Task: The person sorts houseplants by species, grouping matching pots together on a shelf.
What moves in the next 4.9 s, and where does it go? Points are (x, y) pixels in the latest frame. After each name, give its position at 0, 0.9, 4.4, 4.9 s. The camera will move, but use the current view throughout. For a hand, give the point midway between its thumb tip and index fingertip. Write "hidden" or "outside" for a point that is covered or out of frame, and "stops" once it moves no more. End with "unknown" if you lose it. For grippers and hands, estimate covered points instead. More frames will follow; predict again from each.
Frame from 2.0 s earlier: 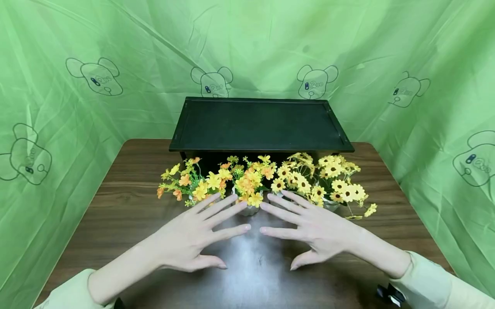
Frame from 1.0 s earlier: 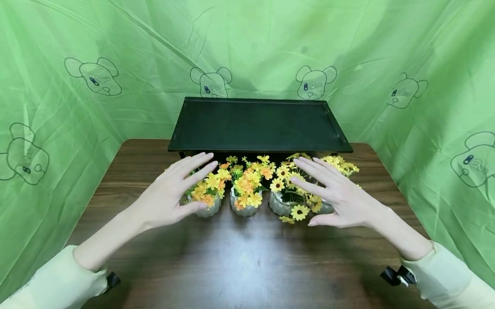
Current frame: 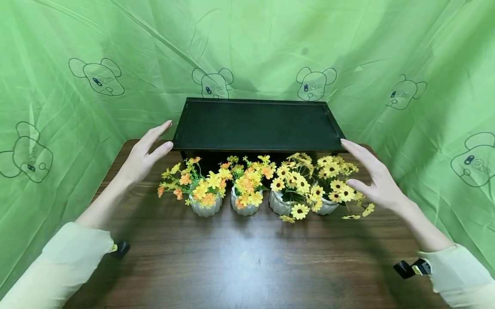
left hand: (168, 131) (169, 137) (172, 142) (172, 142)
right hand: (346, 162) (372, 170) unknown

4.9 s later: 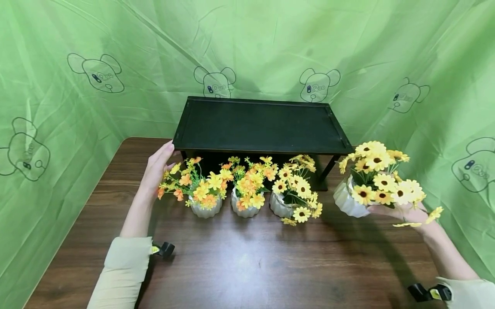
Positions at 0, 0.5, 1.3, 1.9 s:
white pot of yellow dark-centered daisies: hidden (380, 160) (348, 114) (304, 95)

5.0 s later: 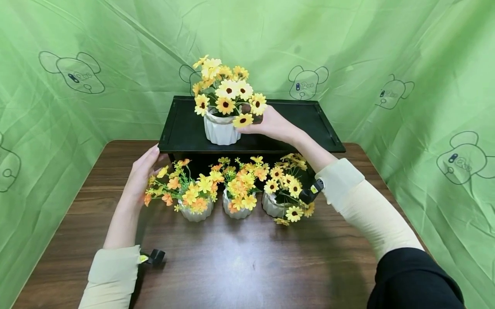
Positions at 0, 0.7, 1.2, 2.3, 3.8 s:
right hand: (235, 116) (262, 122) (278, 124) (309, 174) (290, 191)

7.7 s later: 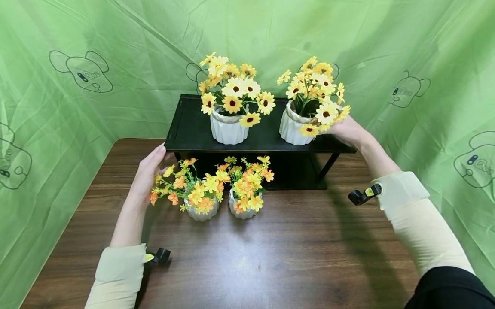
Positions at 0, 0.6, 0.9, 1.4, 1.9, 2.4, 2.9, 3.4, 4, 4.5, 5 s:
white pot of orange and yellow flowers: (246, 191) (246, 191) (246, 191) (246, 191) (246, 191) (246, 191) (246, 191) (253, 191) (271, 182) (285, 172) (287, 168)

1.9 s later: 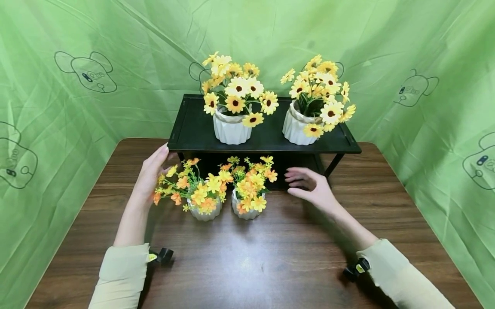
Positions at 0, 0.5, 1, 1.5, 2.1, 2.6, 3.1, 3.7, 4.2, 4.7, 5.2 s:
white pot of orange and yellow flowers: (249, 191) (249, 191) (249, 191) (256, 192) (274, 182) (288, 172) (290, 169) stops
right hand: (288, 180) (261, 197) (252, 198) (258, 200) (278, 185) (291, 174) (295, 165) (293, 163) (294, 163) (300, 168) (303, 180)

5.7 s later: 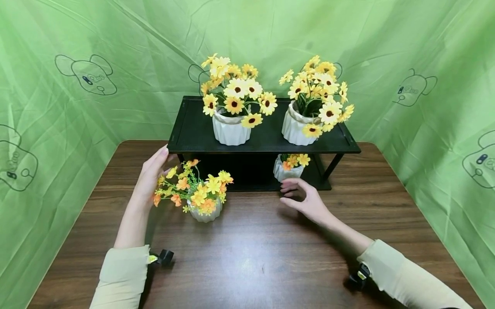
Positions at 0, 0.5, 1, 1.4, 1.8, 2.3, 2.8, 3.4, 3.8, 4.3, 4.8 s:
white pot of orange and yellow flowers: (202, 195) (202, 195) (202, 195) (201, 195) (202, 195) (205, 194) (220, 187) (233, 176) (235, 173) (237, 168) (235, 166)
right hand: (281, 192) (241, 196) (215, 196) (204, 203) (205, 203) (210, 202) (224, 193) (234, 179) (236, 173) (237, 164) (234, 160)

